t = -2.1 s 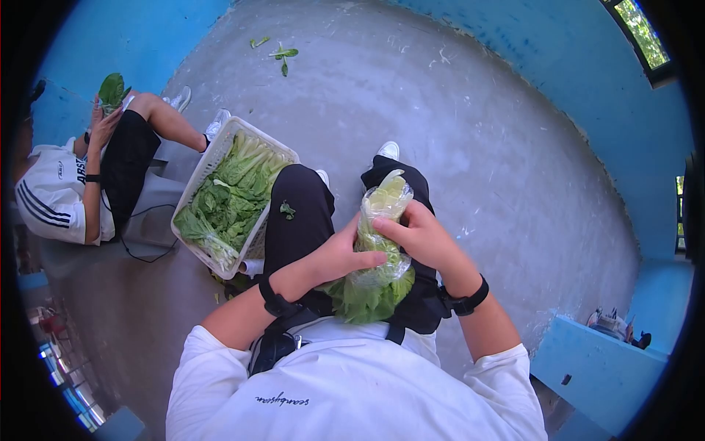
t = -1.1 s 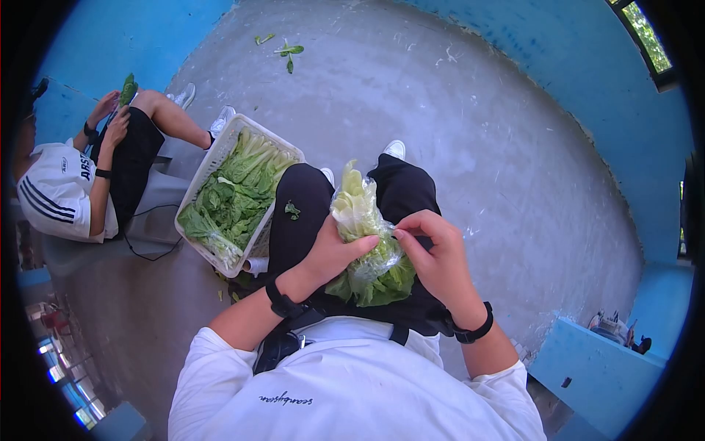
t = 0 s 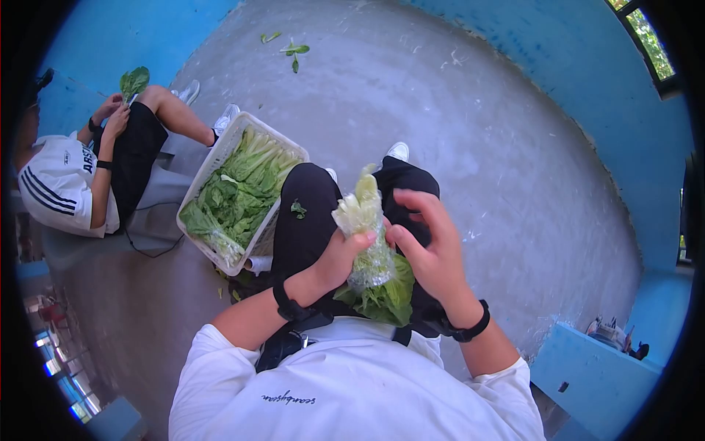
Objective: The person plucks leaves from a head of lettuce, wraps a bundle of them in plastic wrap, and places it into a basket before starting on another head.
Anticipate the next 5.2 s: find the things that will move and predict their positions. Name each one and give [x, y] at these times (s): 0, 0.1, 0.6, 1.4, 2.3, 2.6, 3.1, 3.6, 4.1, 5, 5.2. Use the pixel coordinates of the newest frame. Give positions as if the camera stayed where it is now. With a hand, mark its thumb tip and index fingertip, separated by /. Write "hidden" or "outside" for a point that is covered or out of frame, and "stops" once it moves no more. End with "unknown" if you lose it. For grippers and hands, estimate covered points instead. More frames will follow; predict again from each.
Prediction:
plastic-wrapped lettuce bundle: [372, 251] [382, 259] [394, 247] [404, 238] [406, 225] [417, 227] [399, 239] [395, 225] [391, 225] [358, 231] [352, 238]
left hand: [373, 236]/[385, 226] [383, 248]/[391, 225] [397, 251]/[387, 199] [399, 268]/[376, 190] [393, 259]/[392, 221] [404, 271]/[396, 217] [388, 241]/[394, 186] [405, 249]/[400, 206] [403, 242]/[393, 201] [352, 239]/[373, 199] [351, 223]/[362, 197]
right hand: [393, 230]/[402, 198] [373, 237]/[375, 206] [400, 212]/[396, 193] [404, 205]/[401, 195] [394, 213]/[402, 187] [408, 206]/[415, 184] [380, 236]/[380, 204] [389, 218]/[390, 183] [380, 208]/[388, 173] [383, 212]/[380, 179] [363, 240]/[362, 201]

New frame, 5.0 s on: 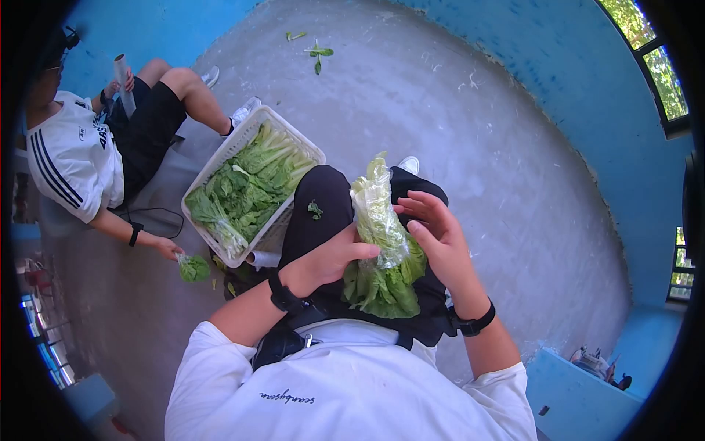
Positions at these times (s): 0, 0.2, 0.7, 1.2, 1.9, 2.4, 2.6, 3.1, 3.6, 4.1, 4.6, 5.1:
plastic-wrapped lettuce bundle: [383, 240] [374, 247] [246, 217] [201, 256] [214, 239] [218, 240] [217, 236] [209, 224] [210, 207] [304, 220] [312, 229] [311, 225]
left hand: [380, 248]/[397, 212] [377, 233]/[386, 208] [225, 201]/[248, 193] [200, 255]/[191, 241] [217, 254]/[221, 235] [223, 243]/[211, 244] [227, 240]/[218, 242] [220, 236]/[208, 237] [220, 226]/[204, 222] [297, 250]/[288, 218] [295, 248]/[295, 226] [291, 243]/[294, 225]
right hand: [409, 225]/[408, 194] [389, 250]/[392, 213] [394, 256]/[384, 230] [386, 242]/[378, 225] [385, 232]/[377, 219] [372, 233]/[365, 219] [374, 239]/[368, 224] [377, 238]/[369, 223] [365, 240]/[361, 230] [302, 237]/[282, 224] [304, 235]/[301, 228] [315, 242]/[300, 236]

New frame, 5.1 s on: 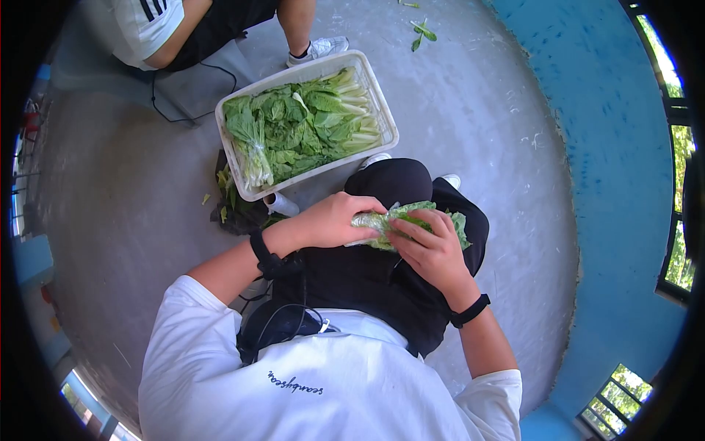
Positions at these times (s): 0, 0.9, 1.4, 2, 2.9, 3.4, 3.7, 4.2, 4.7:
plastic-wrapped lettuce bundle: [403, 225] [224, 134] [236, 150] [234, 158] [235, 150] stops
left hand: [374, 234]/[382, 214] [226, 150]/[220, 149] [245, 164]/[234, 164] [229, 164]/[222, 167] [381, 188]/[385, 184] [324, 205]/[328, 204] [329, 149]/[330, 146] [348, 127]/[349, 108] [357, 111]/[362, 99]
right hand: [403, 246]/[394, 234] [493, 262]/[490, 253] [494, 270]/[491, 264] [495, 267]/[492, 262] [484, 244]/[483, 235] [498, 236]/[498, 230] [489, 226]/[490, 222] [490, 218]/[488, 216] [494, 210]/[493, 209]

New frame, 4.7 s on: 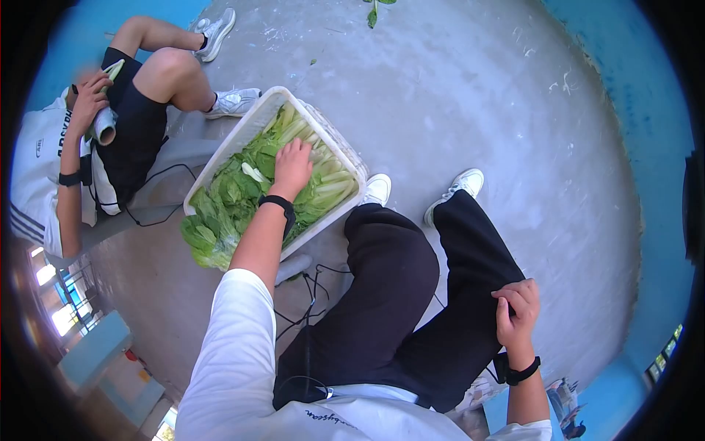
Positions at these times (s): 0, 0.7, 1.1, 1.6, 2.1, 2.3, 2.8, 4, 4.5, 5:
small head of lettuce: [284, 163] [223, 208] [244, 378] outside outside outside outside outside outside outside
left hand: [309, 163]/[309, 144] [202, 213]/[201, 200] [192, 343]/[190, 318] outside outside outside outside outside outside outside
right hand: [501, 299]/[499, 297] [486, 317]/[488, 313] [436, 430]/[441, 427] outside outside outside outside outside outside outside

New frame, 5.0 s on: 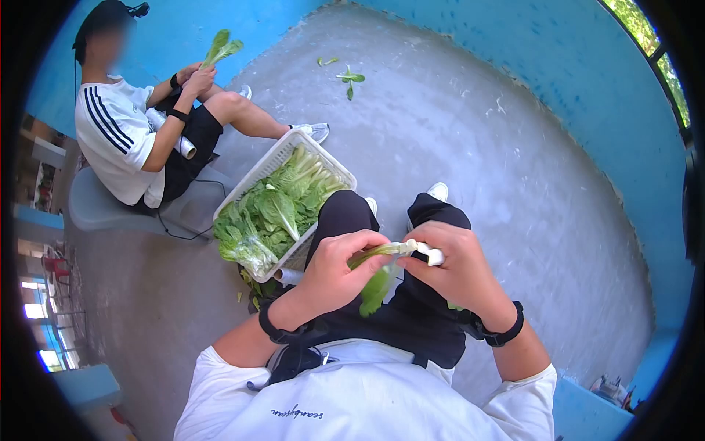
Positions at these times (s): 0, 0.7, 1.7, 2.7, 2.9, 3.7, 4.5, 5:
small head of lettuce: [372, 258] [337, 249] [359, 260] [330, 259] [357, 262] [370, 290] [385, 323] [370, 317]
bunch of loose lettuce leaves: [441, 270] [475, 254] [405, 272] [449, 255] [423, 234] [448, 232] [409, 296] [447, 252]
left hand: [383, 259]/[386, 248] [343, 243]/[354, 255] [355, 254]/[357, 241] [336, 251]/[337, 245] [363, 266]/[365, 259] [380, 293]/[381, 294] [378, 330]/[386, 323] [376, 316]/[366, 327]
right hand: [404, 262]/[408, 247] [446, 273]/[436, 264] [366, 250]/[369, 231] [440, 255]/[432, 237] [398, 266]/[394, 240] [400, 298]/[406, 285] [405, 331]/[401, 322] [408, 322]/[398, 308]

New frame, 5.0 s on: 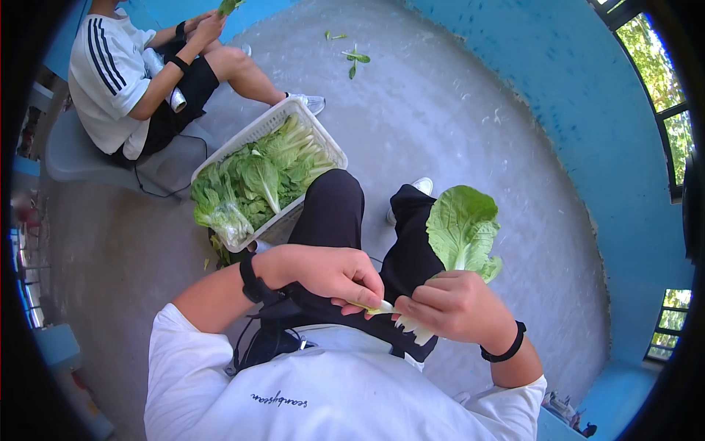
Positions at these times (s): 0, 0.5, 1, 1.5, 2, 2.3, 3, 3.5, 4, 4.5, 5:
small head of lettuce: [372, 308] [370, 322] [335, 242] [337, 229] [349, 231] [381, 230] [414, 260] [418, 265] [405, 252] [422, 259] [434, 273]
bunch of loose lettuce leaves: [458, 251] [459, 255] [466, 267] [441, 255] [469, 258] [447, 265] [451, 286] stops
left hand: [380, 307]/[365, 317] [366, 328]/[350, 334] [345, 212]/[370, 236] [347, 221]/[366, 197] [356, 225]/[373, 198] [386, 228]/[386, 210] [422, 248]/[427, 248] [422, 261]/[424, 253] [407, 245]/[417, 245] [419, 261]/[428, 266] [432, 269]/[440, 273]
right hand: [410, 316]/[404, 300] [412, 322]/[408, 315] [447, 282]/[455, 270] [427, 256]/[428, 240] [502, 200]/[483, 195] [485, 207]/[468, 216] [450, 248]/[452, 243] [437, 253]/[440, 246] [449, 251]/[450, 241] [429, 255]/[436, 242] [428, 265]/[428, 254]

